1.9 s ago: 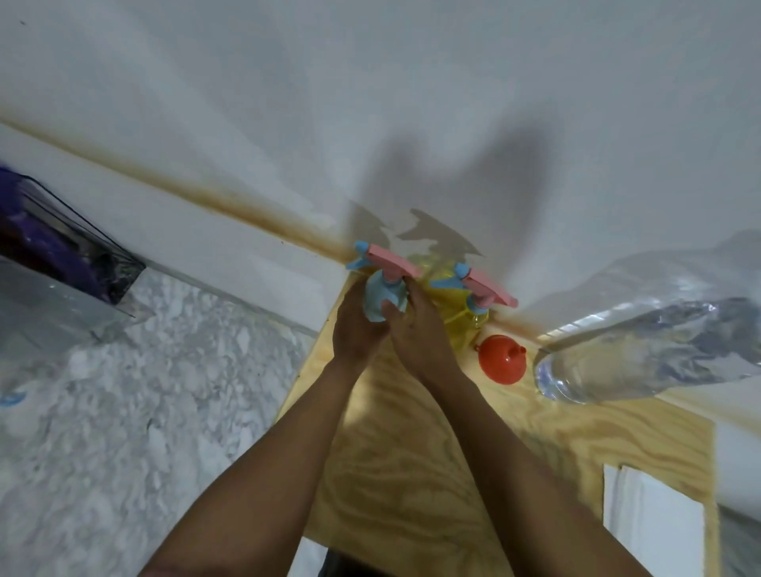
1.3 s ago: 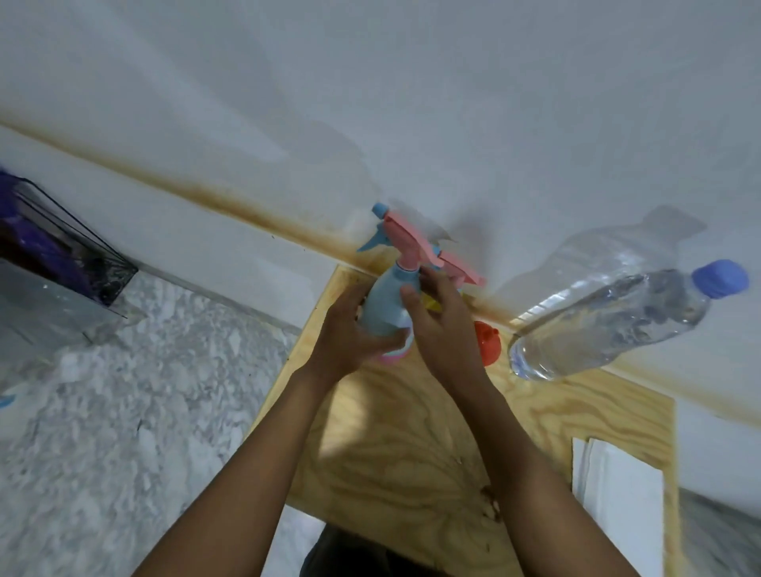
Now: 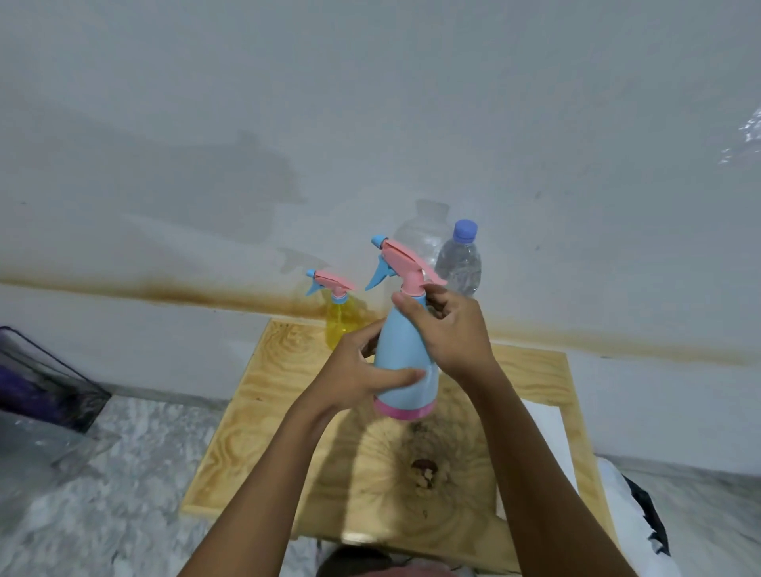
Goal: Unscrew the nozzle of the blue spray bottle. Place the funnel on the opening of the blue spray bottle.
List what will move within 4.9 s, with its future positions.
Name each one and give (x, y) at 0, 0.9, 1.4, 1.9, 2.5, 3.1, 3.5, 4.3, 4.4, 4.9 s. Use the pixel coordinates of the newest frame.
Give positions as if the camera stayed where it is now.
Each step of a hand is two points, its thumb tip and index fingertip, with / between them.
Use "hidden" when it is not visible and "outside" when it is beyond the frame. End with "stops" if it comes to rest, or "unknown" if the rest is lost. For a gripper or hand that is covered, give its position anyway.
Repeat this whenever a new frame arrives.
blue spray bottle body: (405, 357) (404, 352) (408, 356) (412, 363) (393, 386) (384, 417) (385, 417) (379, 415) (375, 413) (373, 412)
pink and blue spray nozzle with tube: (404, 264) (429, 262) (423, 267) (420, 277) (479, 265) (445, 374) (430, 379) (426, 383) stops
left hand: (417, 372)/(414, 334) (427, 365)/(415, 321) (431, 371)/(416, 327) (441, 379)/(418, 330) (419, 412)/(388, 361) (410, 436)/(377, 399) (402, 420)/(380, 390) (394, 421)/(378, 395) (390, 419)/(374, 393) (389, 418)/(369, 393)
right hand: (394, 295)/(396, 294) (413, 291)/(414, 280) (416, 293)/(423, 284) (410, 307)/(424, 297) (466, 285)/(466, 265) (445, 390)/(453, 379) (431, 392)/(434, 398) (424, 392)/(439, 389) (415, 382)/(426, 375) (387, 335)/(397, 337)

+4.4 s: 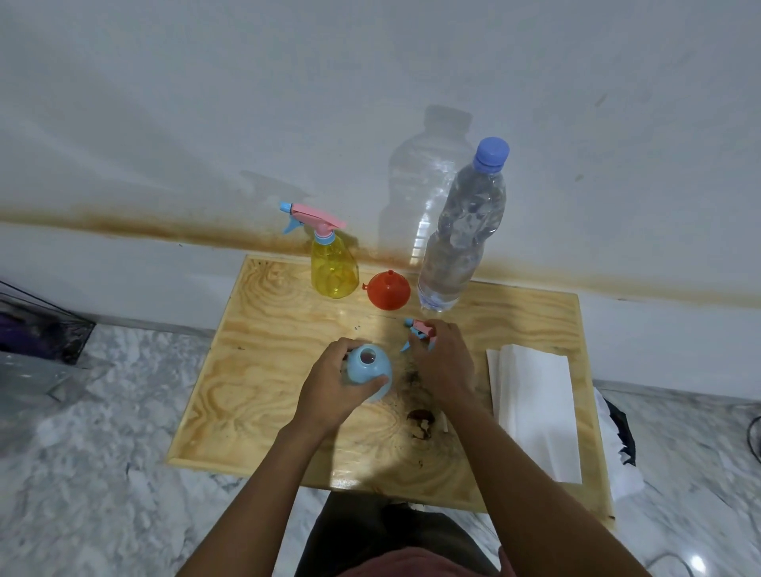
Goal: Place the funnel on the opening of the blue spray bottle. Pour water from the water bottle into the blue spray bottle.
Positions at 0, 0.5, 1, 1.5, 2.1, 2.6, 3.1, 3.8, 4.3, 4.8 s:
red funnel: (388, 289) (382, 286) (374, 293) (379, 330) (368, 346) stops
clear plastic water bottle: (463, 233) (463, 233) (463, 233) (463, 233) (463, 233) (463, 233) (463, 233) (463, 233) (464, 234) (484, 229)
blue bottle cap: (491, 152) (491, 152) (491, 152) (491, 152) (491, 152) (491, 152) (491, 152) (491, 152) (490, 154) (520, 142)
left hand: (386, 379)/(368, 351) (384, 380)/(361, 350) (386, 377)/(357, 339) (359, 327)/(360, 293) (342, 323)/(341, 338) (342, 328)/(344, 350) (340, 326)/(345, 335) (471, 233)/(440, 189) (492, 222)/(472, 175) (515, 214)/(502, 161)
right hand: (414, 334)/(425, 324) (382, 279)/(393, 280) (388, 277)/(394, 276) (396, 286)/(388, 304) (400, 333)/(393, 322) (396, 339)/(388, 335) (392, 335)/(388, 329) (475, 271)/(491, 249) (448, 241)/(480, 207) (467, 237)/(506, 208)

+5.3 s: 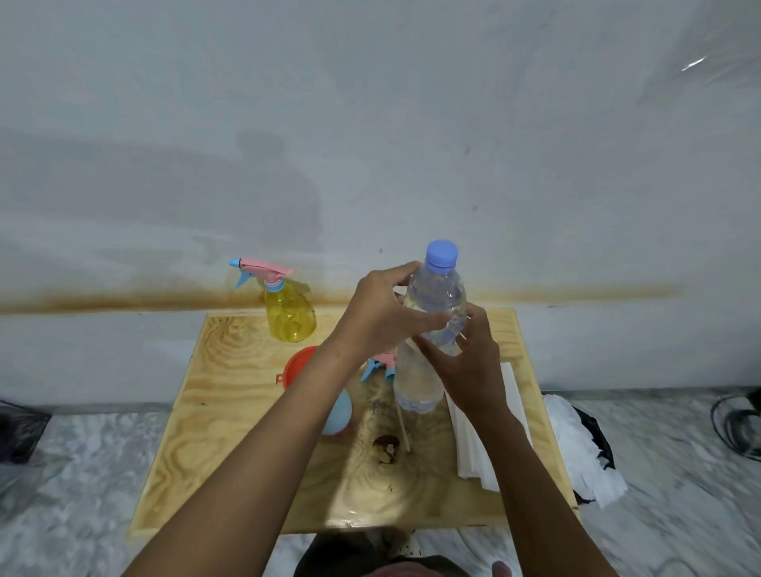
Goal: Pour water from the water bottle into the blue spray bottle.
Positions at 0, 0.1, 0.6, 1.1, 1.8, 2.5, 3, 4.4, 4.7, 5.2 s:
clear plastic water bottle: (429, 333) (428, 344) (418, 355) (419, 366) (417, 372) (418, 370) (418, 372) (420, 366) (422, 362) (420, 347)
blue bottle cap: (441, 253) (438, 267) (430, 286) (432, 299) (433, 304) (434, 306) (474, 309) (428, 452) stops
left hand: (447, 315)/(443, 283) (445, 329)/(442, 293) (439, 342)/(432, 300) (440, 356)/(417, 313) (440, 358)/(414, 317) (443, 360)/(418, 313) (441, 359)/(417, 314) (430, 351)/(416, 311) (418, 349)/(419, 308) (415, 327)/(412, 289)
right hand: (411, 337)/(448, 308) (411, 348)/(446, 319) (400, 361)/(435, 333) (475, 308)/(470, 297) (412, 302)/(424, 281) (415, 312)/(418, 260) (461, 312)/(466, 272) (413, 372)/(447, 320) (401, 364)/(442, 311) (402, 335)/(438, 294)

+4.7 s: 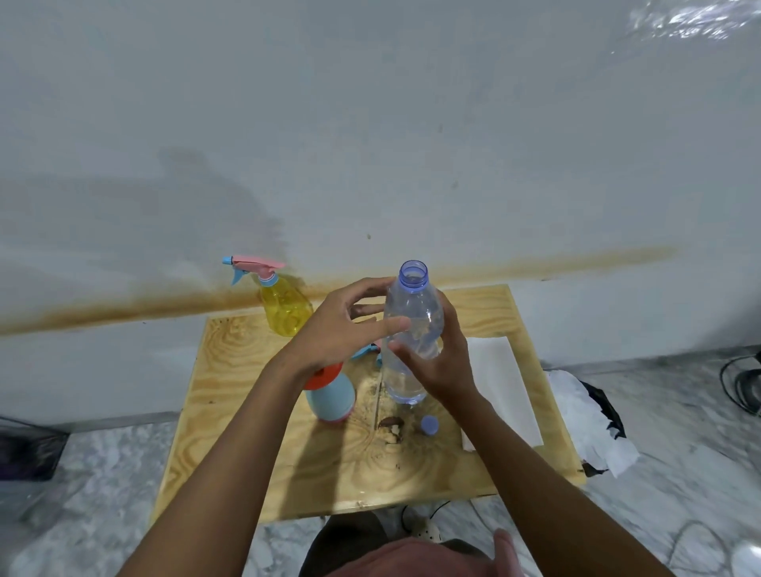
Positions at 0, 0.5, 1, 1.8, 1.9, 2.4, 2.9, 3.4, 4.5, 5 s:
red funnel: (321, 375) (321, 375) (321, 375) (307, 365) stops
clear plastic water bottle: (411, 334) (409, 321) (407, 314) (413, 405) (412, 408) (412, 421) (416, 433) stops
left hand: (406, 321)/(404, 282) (401, 301)/(396, 266) (319, 296)/(308, 271) (287, 355)/(289, 344) stops
right hand: (392, 339)/(428, 285) (392, 311)/(423, 269) (386, 289)/(418, 224) (375, 374)/(379, 314) (373, 378)/(376, 319) (366, 388)/(363, 333) (362, 394)/(359, 348) (364, 394)/(360, 349) (359, 390)/(357, 345) (357, 391)/(352, 350)

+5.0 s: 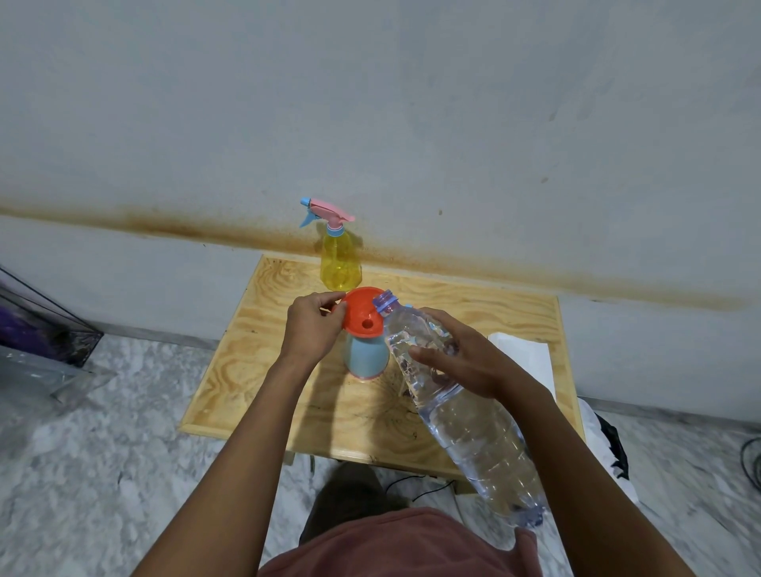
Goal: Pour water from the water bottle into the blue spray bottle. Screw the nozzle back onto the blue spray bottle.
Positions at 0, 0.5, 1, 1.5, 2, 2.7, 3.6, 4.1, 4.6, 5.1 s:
red funnel: (365, 312) (364, 311) (363, 311) (368, 311) (368, 311) (366, 312) (369, 311) (372, 312) (379, 314) (388, 317)
clear plastic water bottle: (460, 404) (459, 404) (457, 401) (462, 346) (482, 291) (483, 300) (487, 292) stops
left hand: (343, 302)/(344, 293) (342, 301)/(343, 292) (341, 300)/(343, 291) (342, 301)/(344, 292) (343, 300)/(345, 291) (342, 302)/(345, 293) (342, 303)/(346, 295) (333, 323)/(336, 305) (379, 345)/(369, 325) (377, 345)/(366, 318)
right hand: (412, 348)/(411, 311) (410, 347)/(409, 312) (409, 348)/(408, 310) (456, 310)/(473, 259) (477, 264)/(519, 231) (476, 278)/(519, 258) (396, 311)/(401, 304) (398, 312)/(393, 312) (402, 311)/(401, 307) (409, 319)/(408, 313)

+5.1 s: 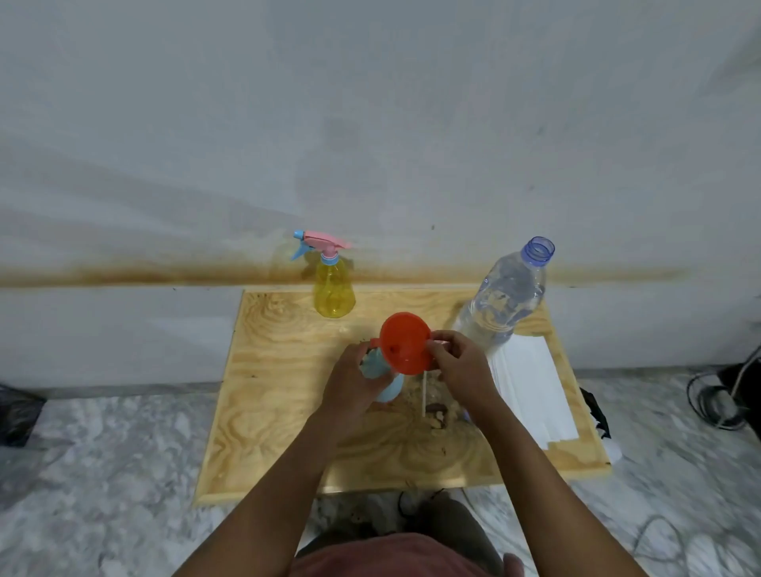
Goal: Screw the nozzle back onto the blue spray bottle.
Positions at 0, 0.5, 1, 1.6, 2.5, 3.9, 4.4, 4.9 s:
blue spray bottle body: (380, 375) (384, 366) (373, 370) (372, 370) (359, 360) (347, 352) (343, 354) (349, 358)
pink and blue spray nozzle with tube: (425, 335) (425, 335) (425, 335) (425, 335) (397, 329) (397, 236) (346, 283) (347, 282)
red funnel: (407, 343) (458, 391) (450, 397) (440, 395) (451, 396) stops
left hand: (396, 372)/(378, 345) (394, 381)/(382, 346) (384, 382)/(367, 346) (384, 382)/(371, 345) (372, 372)/(354, 335) (366, 368)/(345, 333) (367, 359)/(344, 330) (377, 363)/(360, 320)
right hand: (430, 342)/(427, 335) (478, 395)/(472, 391) (463, 405)/(466, 392) (443, 383)/(442, 368) (399, 348)/(405, 336) (396, 253)/(393, 236) (344, 302)/(343, 291) (345, 309)/(354, 295)

